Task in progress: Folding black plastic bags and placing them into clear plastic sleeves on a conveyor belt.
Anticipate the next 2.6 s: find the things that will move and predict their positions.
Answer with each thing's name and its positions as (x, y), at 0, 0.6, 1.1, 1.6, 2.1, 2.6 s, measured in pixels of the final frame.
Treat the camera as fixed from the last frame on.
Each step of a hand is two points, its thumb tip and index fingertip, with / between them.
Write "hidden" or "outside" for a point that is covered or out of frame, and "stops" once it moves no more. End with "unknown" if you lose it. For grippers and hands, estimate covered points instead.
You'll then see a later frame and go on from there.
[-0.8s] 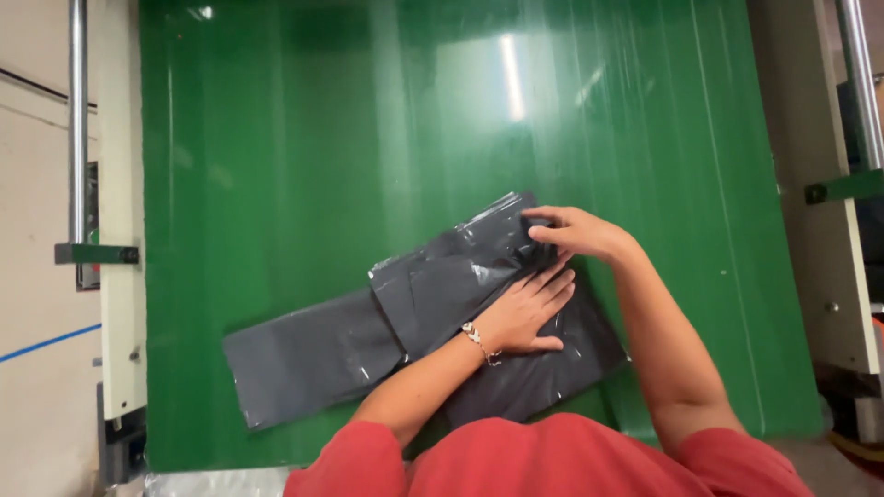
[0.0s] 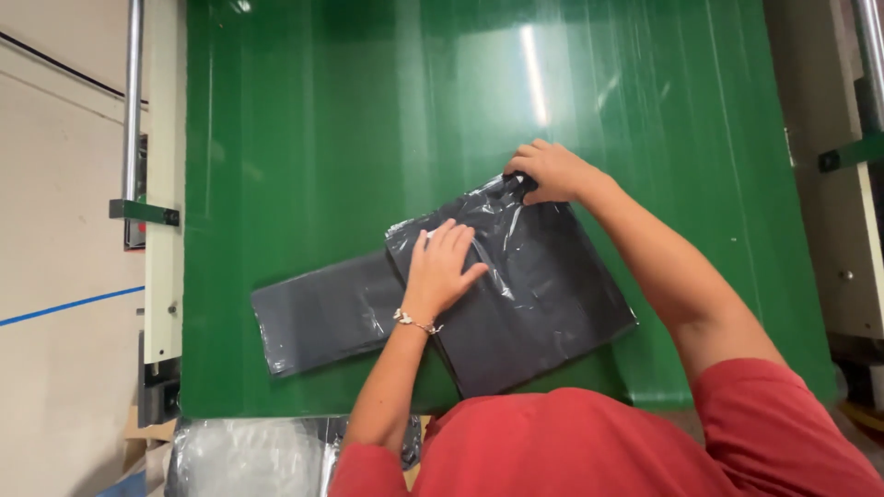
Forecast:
black plastic bag: (514, 287) (514, 316) (526, 333) (562, 342) (572, 325) (548, 334)
left hand: (492, 268)/(475, 231) (396, 313)/(460, 303) (451, 363)/(437, 348) (552, 365)/(547, 371) (526, 320)/(499, 290) (306, 368)/(303, 370)
right hand: (525, 205)/(511, 175) (550, 240)/(543, 220) (601, 338)/(590, 330) (558, 399)/(543, 378) (612, 342)/(617, 337) (345, 388)/(317, 361)

